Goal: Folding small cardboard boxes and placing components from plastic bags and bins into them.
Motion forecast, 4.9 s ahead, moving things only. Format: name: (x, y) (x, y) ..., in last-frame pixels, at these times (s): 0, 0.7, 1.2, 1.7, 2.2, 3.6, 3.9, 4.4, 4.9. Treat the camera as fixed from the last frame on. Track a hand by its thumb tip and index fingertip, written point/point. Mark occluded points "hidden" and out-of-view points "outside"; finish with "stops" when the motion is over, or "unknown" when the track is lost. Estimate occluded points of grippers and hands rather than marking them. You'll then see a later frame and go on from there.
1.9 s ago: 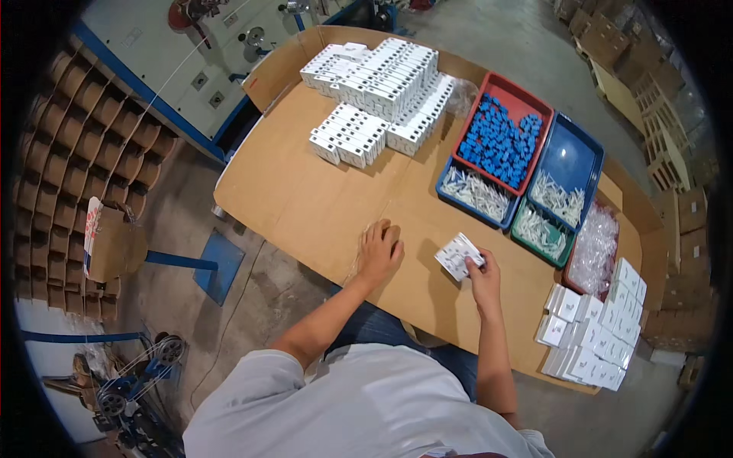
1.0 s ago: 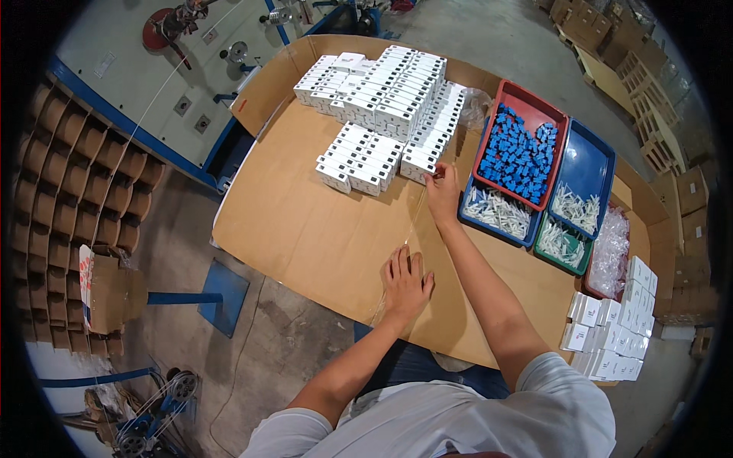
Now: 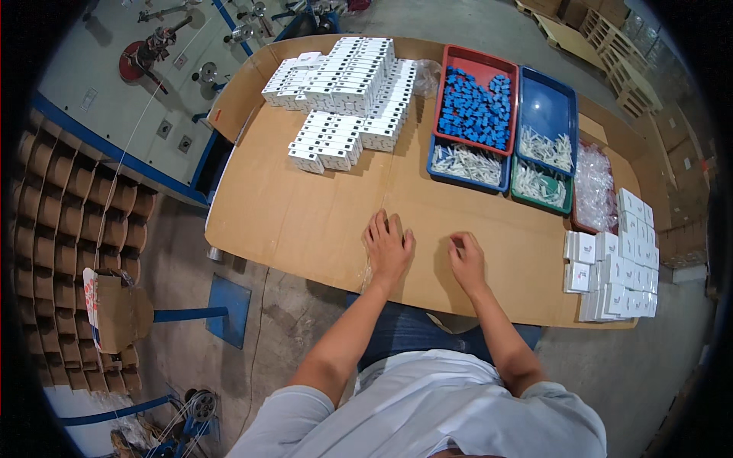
small white cardboard box: (577, 277) (577, 277) (578, 275) (574, 280) (591, 296) (551, 292) (543, 301) (535, 298) (531, 296)
left hand: (408, 232)/(394, 216) (449, 289)/(451, 279) (447, 295)/(451, 311) (452, 299)/(462, 311) (453, 298)/(464, 311) (536, 319)/(534, 256) (533, 289)/(530, 259) (527, 301)/(522, 253) (515, 277)/(520, 278)
right hand: (452, 244)/(454, 238) (508, 276)/(513, 269) (577, 276)/(564, 288) (571, 284)/(561, 288) (585, 305)/(575, 296) (536, 299)/(551, 263) (519, 323)/(541, 277) (504, 320)/(531, 280) (510, 312)/(524, 273)

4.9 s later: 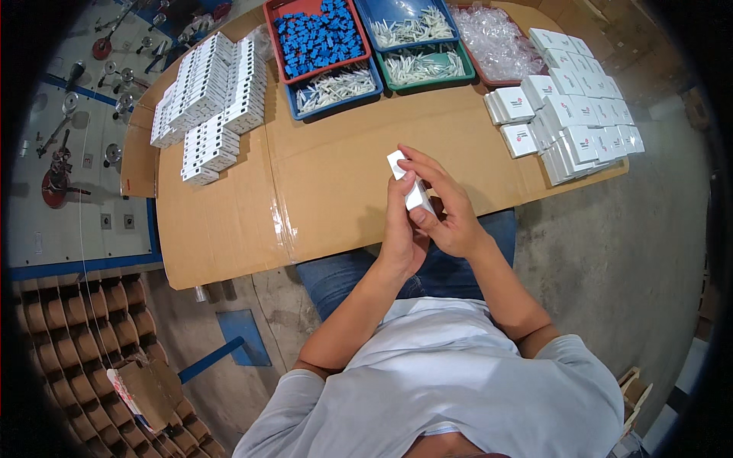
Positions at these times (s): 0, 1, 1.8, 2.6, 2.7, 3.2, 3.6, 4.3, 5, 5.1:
left hand: (399, 172)/(424, 170) (403, 177)/(423, 171) (404, 180)/(419, 172) (404, 182)/(415, 167) (404, 182)/(415, 168) (408, 183)/(410, 166) (441, 224)/(395, 148) (402, 181)/(426, 183) stops
right hand: (409, 215)/(405, 162) (416, 222)/(407, 163) (421, 225)/(407, 166) (430, 219)/(408, 170) (432, 218)/(409, 169) (457, 201)/(414, 152) (430, 203)/(411, 153) (406, 221)/(403, 164) (420, 210)/(409, 170) (422, 210)/(408, 171)

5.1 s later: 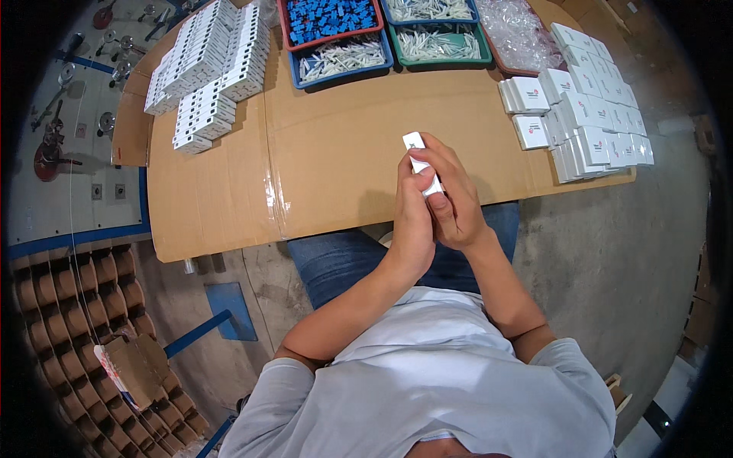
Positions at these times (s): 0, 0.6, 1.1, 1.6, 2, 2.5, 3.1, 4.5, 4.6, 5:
left hand: (412, 166)/(433, 159) (403, 169)/(426, 161) (400, 169)/(424, 165) (407, 158)/(434, 161) (401, 149)/(421, 155) (406, 154)/(434, 159) (395, 163)/(425, 163) (388, 164)/(392, 138) (387, 154)/(425, 154) (413, 168)/(428, 155)

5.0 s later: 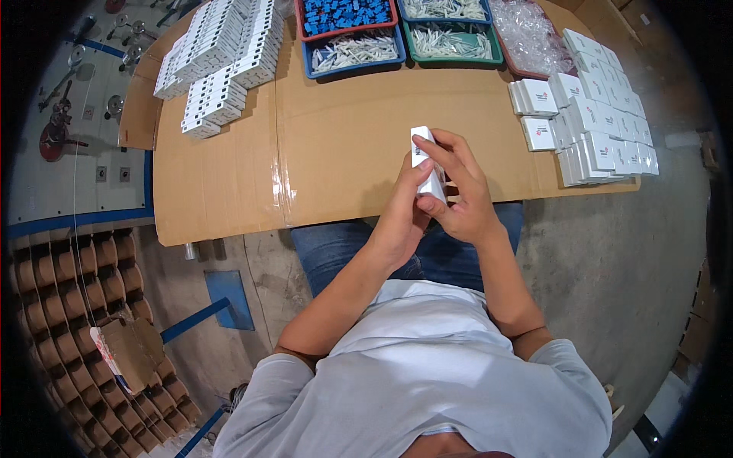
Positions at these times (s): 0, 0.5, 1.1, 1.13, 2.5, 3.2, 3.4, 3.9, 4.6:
small white cardboard box: (428, 166) (429, 164) (431, 167) (432, 166) (423, 180) (424, 184) (419, 178) (408, 192) (400, 209)
left hand: (423, 159)/(438, 149) (419, 159)/(444, 164) (415, 156)/(444, 157) (414, 156)/(444, 156) (410, 160)/(443, 160) (431, 181)/(395, 133) (444, 214)/(402, 133) (442, 242)/(397, 148) (409, 234)/(390, 170)
right hand: (414, 205)/(418, 146) (426, 195)/(421, 147) (441, 195)/(424, 140) (444, 195)/(426, 137) (430, 218)/(421, 142) (466, 192)/(427, 146) (467, 149)/(450, 153) (400, 187)/(396, 152) (403, 200)/(388, 167)

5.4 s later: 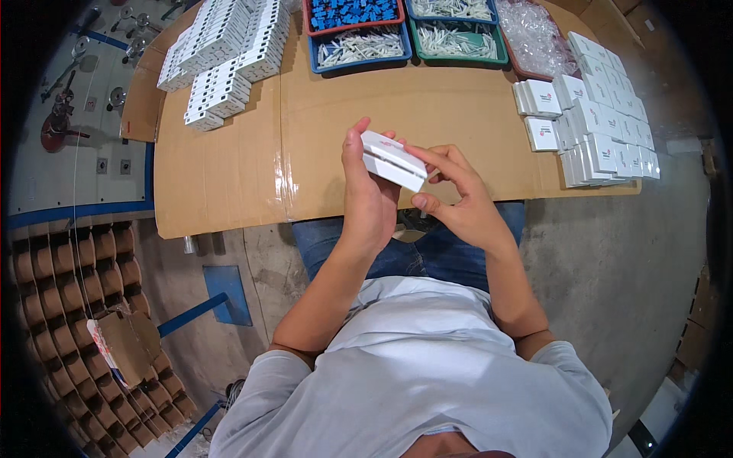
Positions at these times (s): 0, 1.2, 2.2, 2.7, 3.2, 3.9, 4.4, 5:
small white cardboard box: (393, 161) (422, 191) (449, 166) (441, 129) (453, 120) (441, 133) (449, 128) (446, 115)
left hand: (339, 136)/(363, 121) (408, 172)/(438, 173) (414, 227)/(414, 228) (413, 259)/(415, 261) (421, 284)/(424, 283) (441, 276)/(435, 268) (439, 282)/(433, 277) (420, 238)/(416, 236)
right hand: (410, 205)/(408, 154) (450, 227)/(415, 163) (432, 188)/(440, 133) (432, 144)/(436, 105) (444, 134)/(447, 101) (434, 143)/(435, 118) (442, 137)/(444, 114) (437, 125)/(439, 99)

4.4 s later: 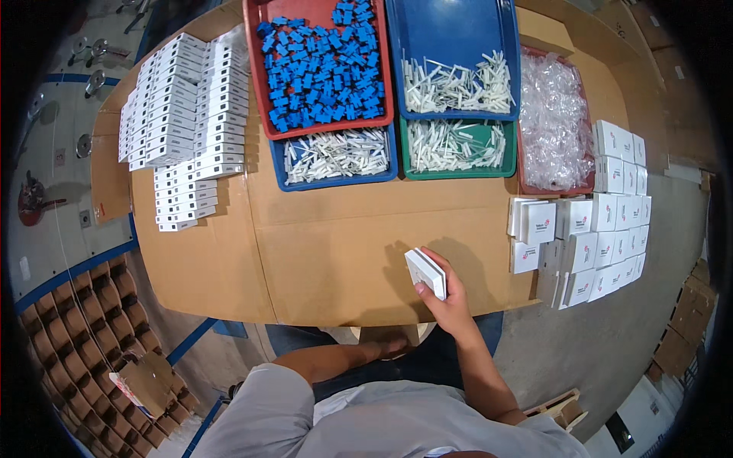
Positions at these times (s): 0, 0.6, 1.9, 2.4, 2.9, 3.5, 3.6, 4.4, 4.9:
small white cardboard box: (426, 273) (425, 262) (398, 353) (368, 341) (346, 374) (365, 376) (339, 355) (304, 345) (296, 343)
left hand: (410, 339)/(407, 329) (396, 308)/(393, 300) (383, 350)/(412, 321) (344, 342)/(383, 309) (384, 386)/(297, 352) (351, 404)/(345, 377) (276, 369)/(313, 355) (271, 308)/(288, 315) (267, 309)/(285, 313)
right hand: (417, 284)/(425, 250) (414, 274)/(422, 238) (382, 388)/(396, 348) (371, 352)/(361, 349) (404, 370)/(408, 341) (357, 349)/(349, 290) (351, 340)/(351, 279) (321, 366)/(307, 366) (317, 365)/(294, 361)

